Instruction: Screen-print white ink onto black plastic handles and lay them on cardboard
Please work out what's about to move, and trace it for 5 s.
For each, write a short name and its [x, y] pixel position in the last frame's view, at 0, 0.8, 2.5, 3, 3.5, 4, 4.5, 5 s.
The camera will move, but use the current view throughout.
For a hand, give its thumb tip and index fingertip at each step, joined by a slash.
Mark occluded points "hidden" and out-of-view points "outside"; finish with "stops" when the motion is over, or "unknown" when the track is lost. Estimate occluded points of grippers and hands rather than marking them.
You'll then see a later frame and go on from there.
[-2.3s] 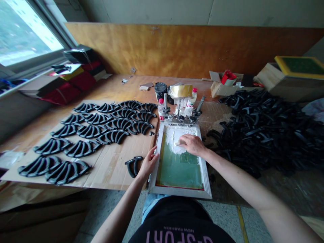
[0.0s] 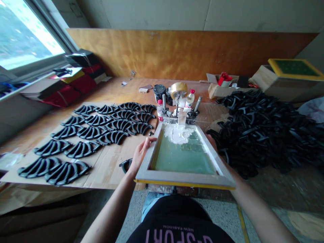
screen-printing frame with yellow edge: [182, 153] [179, 157] [180, 124] [186, 123] [180, 156] [179, 157] [179, 157] [186, 135]
small ink-covered squeegee: [181, 136] [179, 142] hidden hidden [180, 137] [177, 146] [176, 141] hidden
black plastic handle: hidden hidden [214, 149] [181, 143] hidden hidden hidden hidden
left hand: [150, 139]/[156, 141] [157, 154]/[155, 149] [124, 170]/[125, 180] [143, 127]/[147, 132] [153, 147]/[156, 146] [157, 156]/[155, 150] [157, 156]/[155, 150] [148, 127]/[153, 126]
right hand: [200, 136]/[198, 134] [182, 144]/[181, 146] [215, 148]/[211, 147] [186, 146]/[181, 144] unknown

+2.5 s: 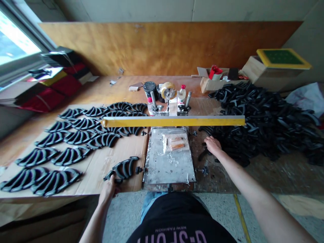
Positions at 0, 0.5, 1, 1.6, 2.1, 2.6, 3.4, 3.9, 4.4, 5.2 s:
screen-printing frame with yellow edge: [173, 121] [179, 120] [175, 154] [174, 154] [174, 154] [180, 132] [181, 117] [181, 117] [176, 149] [176, 153]
small ink-covered squeegee: hidden hidden [171, 135] [168, 145] [167, 140] hidden hidden hidden [170, 132] [168, 139]
black plastic handle: [207, 144] [173, 141] hidden hidden hidden hidden [106, 183] [104, 179] stops
black plastic handle: hidden hidden hidden hidden hidden hidden [208, 150] [171, 142] hidden hidden
left hand: [116, 173]/[118, 183] [130, 128]/[135, 132] [142, 148]/[147, 146] [150, 156]/[148, 150] [149, 156]/[148, 150] [134, 128]/[141, 126] [110, 179]/[117, 184] [122, 147]/[126, 152] [136, 143]/[145, 142] [149, 156]/[148, 150]
right hand: [208, 143]/[204, 142] [179, 143]/[174, 141] unknown

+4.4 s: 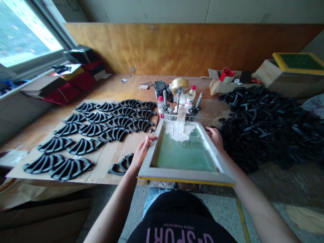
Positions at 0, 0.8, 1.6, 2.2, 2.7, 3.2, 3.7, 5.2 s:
screen-printing frame with yellow edge: [183, 148] [181, 153] [189, 131] [203, 111] stops
small ink-covered squeegee: [182, 130] [179, 137] hidden hidden hidden hidden hidden hidden
black plastic handle: [129, 161] [129, 161] [129, 161] [129, 161] [129, 161] [123, 162] [121, 156] [112, 152]
black plastic handle: [122, 165] [122, 165] [122, 165] [122, 165] [122, 165] [122, 165] [116, 159] [107, 151]
black plastic handle: [115, 170] [115, 170] [115, 170] [115, 170] [115, 170] [109, 176] [106, 161] [103, 152]
black plastic handle: hidden hidden [181, 142] [147, 167] [110, 183] [111, 181] [97, 165] [99, 153]
black plastic handle: [135, 161] [135, 161] [135, 161] [135, 161] [128, 159] [126, 155] [124, 154] [118, 151]
left hand: [150, 138]/[156, 138] [158, 152]/[157, 147] [146, 118]/[155, 119] [142, 161]/[149, 166] [106, 178]/[112, 185] [109, 177]/[114, 186] [103, 163]/[104, 168] [138, 158]/[128, 156]

